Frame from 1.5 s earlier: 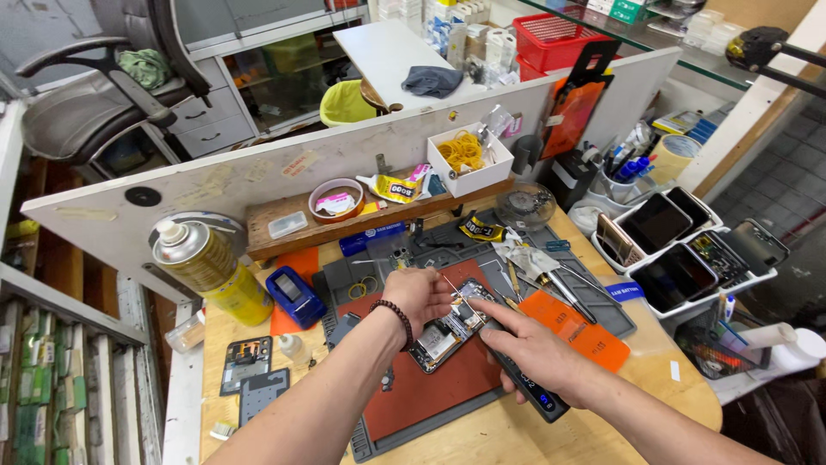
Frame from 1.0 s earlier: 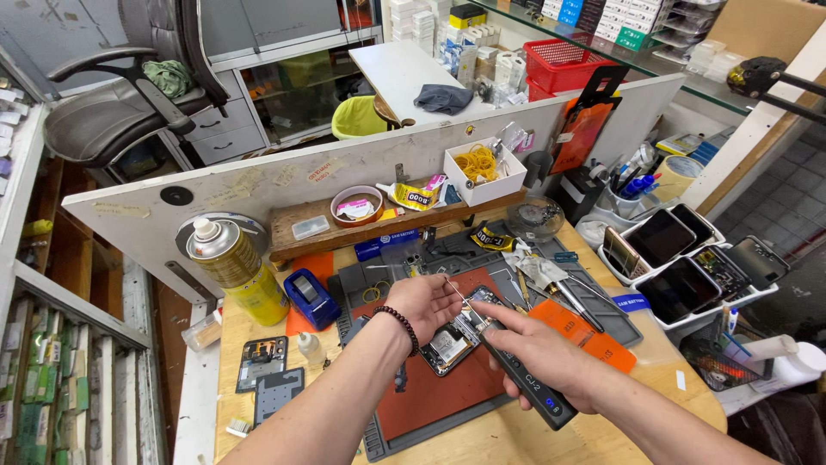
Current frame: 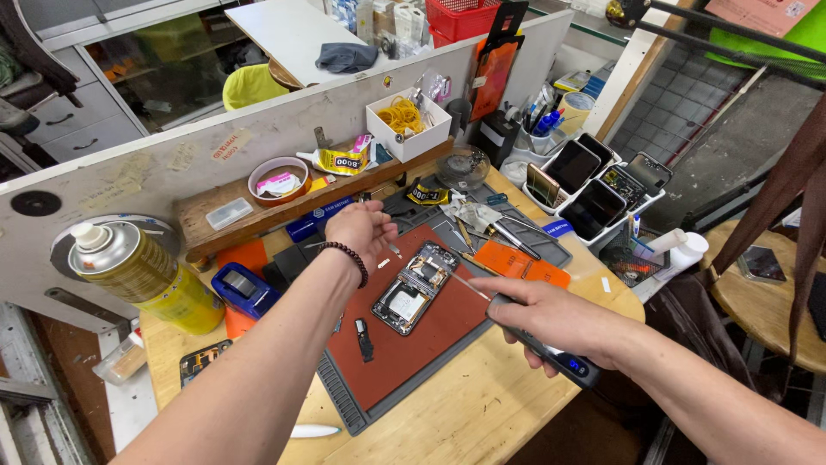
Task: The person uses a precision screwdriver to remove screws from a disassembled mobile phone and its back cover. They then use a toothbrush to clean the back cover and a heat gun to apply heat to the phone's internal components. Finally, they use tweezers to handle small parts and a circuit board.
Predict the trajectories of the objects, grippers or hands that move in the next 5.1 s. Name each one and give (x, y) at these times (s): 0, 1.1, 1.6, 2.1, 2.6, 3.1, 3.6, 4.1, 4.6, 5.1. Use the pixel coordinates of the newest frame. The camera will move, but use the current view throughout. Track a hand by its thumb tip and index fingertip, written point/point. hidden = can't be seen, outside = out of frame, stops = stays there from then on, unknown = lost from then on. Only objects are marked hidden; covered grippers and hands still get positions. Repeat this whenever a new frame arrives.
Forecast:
black electric precision screwdriver: (539, 338) (529, 321) (521, 329) (511, 325) (504, 312) (501, 308) (498, 304) (499, 303) (505, 313) (510, 324)
disassembled flip phone: (416, 287) (433, 277) (425, 275) (425, 274) (418, 278) stops
left hand: (378, 215)/(380, 204) (449, 272)/(441, 247) (451, 285)/(407, 258) (449, 289)/(411, 256) (438, 303)/(402, 269) stops
right hand: (489, 308)/(475, 282) (493, 295)/(484, 276) (482, 301)/(477, 283) (476, 297)/(470, 277) (467, 288)/(455, 265) (468, 285)/(454, 261) (461, 280)/(444, 258) (466, 281)/(452, 258) (472, 289)/(457, 265) (477, 297)/(466, 273)

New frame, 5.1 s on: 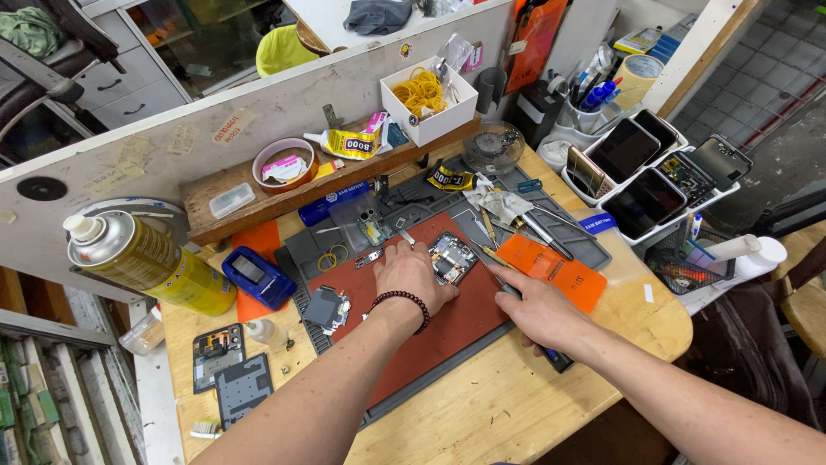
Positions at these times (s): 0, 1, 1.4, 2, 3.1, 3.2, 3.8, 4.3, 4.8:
black electric precision screwdriver: (534, 328) (537, 328) (532, 306) (533, 318) (537, 323) (538, 324) (505, 307) (529, 288) (530, 316)
disassembled flip phone: (432, 274) (436, 289) (460, 281) (479, 287) (481, 303) (480, 304) (448, 301) (433, 294) (436, 291)
left hand: (455, 296)/(422, 258) (458, 284)/(421, 266) (448, 263)/(446, 261) (435, 234)/(446, 239) (414, 230)/(417, 233) (412, 229)/(415, 232) (413, 280)/(432, 273) (398, 294)/(408, 283) (391, 292)/(411, 290)
right hand: (498, 297)/(489, 267) (509, 287)/(510, 255) (507, 276)/(514, 271) (503, 287)/(507, 271) (503, 299)/(503, 280) (503, 300)/(504, 280) (468, 296)/(466, 274) (474, 275)/(477, 247) (477, 303)/(461, 273)

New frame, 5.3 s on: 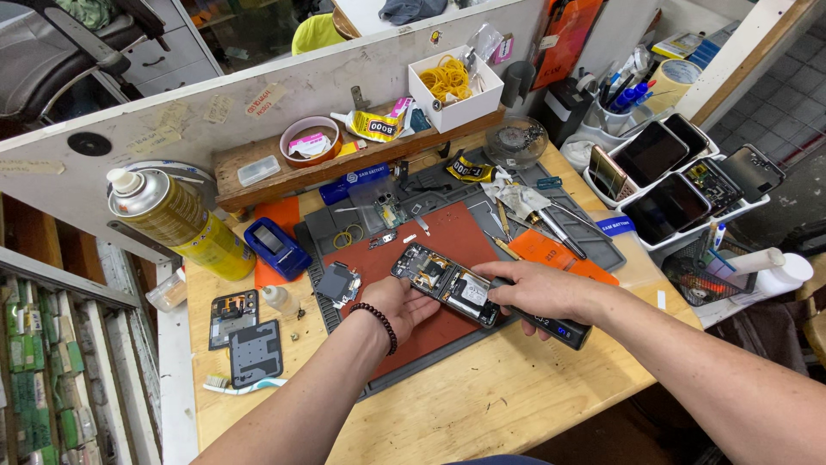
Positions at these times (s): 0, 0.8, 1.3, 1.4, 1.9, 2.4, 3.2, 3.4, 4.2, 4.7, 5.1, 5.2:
black electric precision screwdriver: (539, 314) (508, 299) (508, 294) (519, 293) (583, 301) (573, 325) (600, 329) (598, 328) (554, 312) stops
left hand: (404, 278)/(424, 280) (402, 278)/(424, 282) (406, 277)/(426, 279) (405, 278)/(425, 280) (405, 283)/(425, 281) (421, 294)/(428, 301) (453, 312)/(445, 271) stops
right hand: (489, 297)/(475, 269) (467, 283)/(445, 255) (464, 280)/(443, 253) (478, 284)/(453, 258) (533, 274)/(510, 247) (522, 305)/(506, 275) (547, 312)/(526, 284) (543, 310)/(520, 281) (507, 301)/(481, 272) stops

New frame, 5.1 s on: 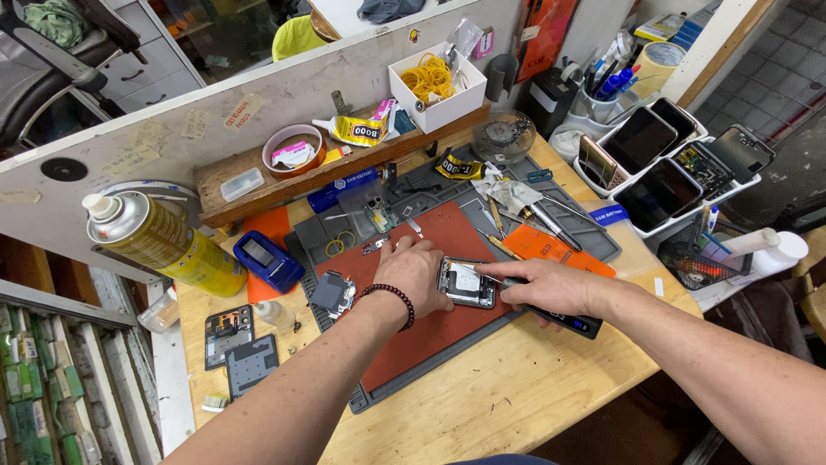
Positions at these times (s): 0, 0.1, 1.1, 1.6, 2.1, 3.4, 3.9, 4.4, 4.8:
black electric precision screwdriver: (550, 310) (550, 310) (553, 314) (552, 314) (552, 314) (586, 304) (574, 299) (561, 292) (552, 293)
right hand: (503, 301)/(474, 268) (503, 300)/(476, 268) (505, 302)/(478, 270) (502, 299)/(480, 269) (502, 298)/(479, 269) (536, 290)/(513, 264) (525, 289)/(498, 263) (512, 287)/(487, 263) (506, 289)/(476, 265)

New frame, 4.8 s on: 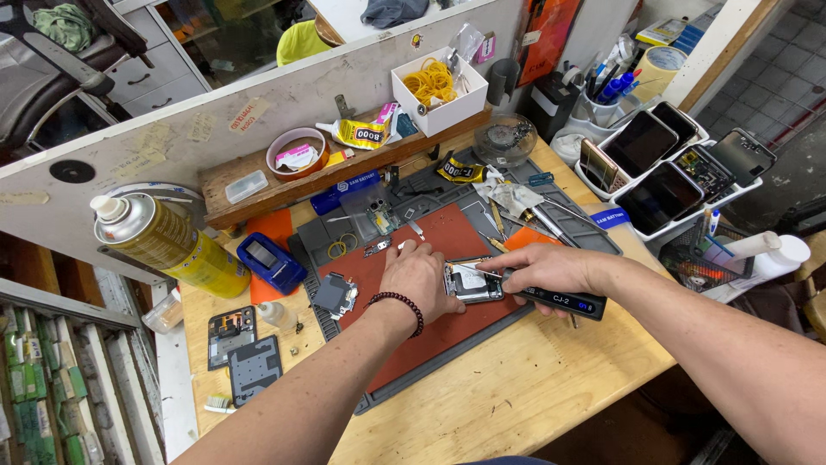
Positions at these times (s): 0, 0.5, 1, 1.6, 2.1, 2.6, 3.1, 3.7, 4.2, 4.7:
black electric precision screwdriver: (554, 296) (555, 303) (465, 312) (477, 295) (444, 321) (449, 310) (489, 278) (435, 297) (420, 305) (481, 325)
disassembled flip phone: (450, 282) (427, 284) stops
left hand: (464, 316)/(437, 274) (437, 251)/(441, 256) (371, 213)/(382, 212) (368, 204)/(386, 194) (375, 212)/(379, 209) (358, 227)/(361, 219) (335, 267)/(346, 270) (276, 299)/(283, 318) (123, 404)/(91, 355) (370, 284)/(368, 273)
right hand: (507, 291)/(477, 268) (507, 284)/(470, 259) (423, 274)/(404, 243) (433, 250)/(410, 225) (402, 279)/(391, 252) (399, 285)/(383, 263) (440, 276)/(396, 269) (390, 269)/(361, 259) (376, 277)/(354, 261) (451, 279)/(434, 263)

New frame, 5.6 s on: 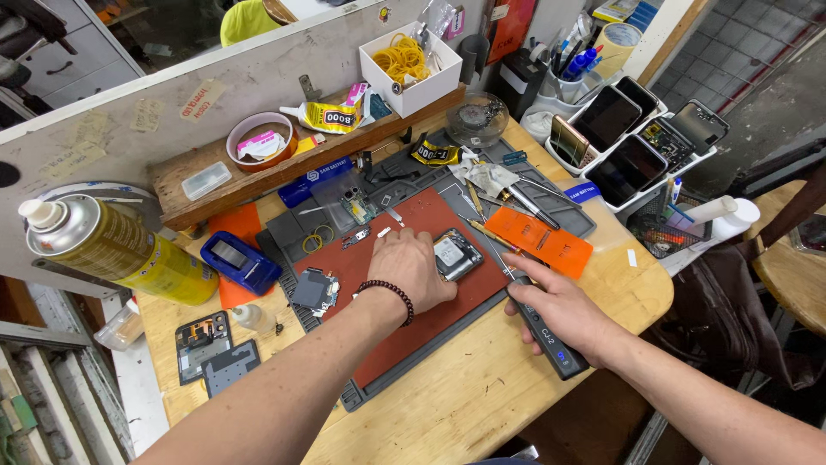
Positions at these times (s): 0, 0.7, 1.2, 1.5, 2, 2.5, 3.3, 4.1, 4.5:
black electric precision screwdriver: (545, 328) (541, 319) (519, 294) (526, 297) (546, 313) (501, 297) (530, 290) (526, 303) (524, 301)
disassembled flip phone: (439, 266) (440, 275) (437, 274) (438, 274) (437, 279) (429, 287) (447, 279) (442, 269) (441, 269)
left hand: (450, 287)/(420, 252) (462, 286)/(417, 248) (461, 286)/(416, 247) (462, 285)/(416, 247) (462, 283)/(416, 250) (407, 250)/(403, 256) (436, 314)/(436, 247) (450, 296)/(427, 254) (450, 292)/(427, 250)
right hand: (510, 286)/(505, 258) (497, 290)/(487, 261) (473, 269)/(460, 243) (482, 273)/(467, 246) (505, 281)/(492, 256) (489, 251)/(484, 240) (487, 259)/(477, 235) (475, 282)/(463, 257) (474, 279)/(460, 254)

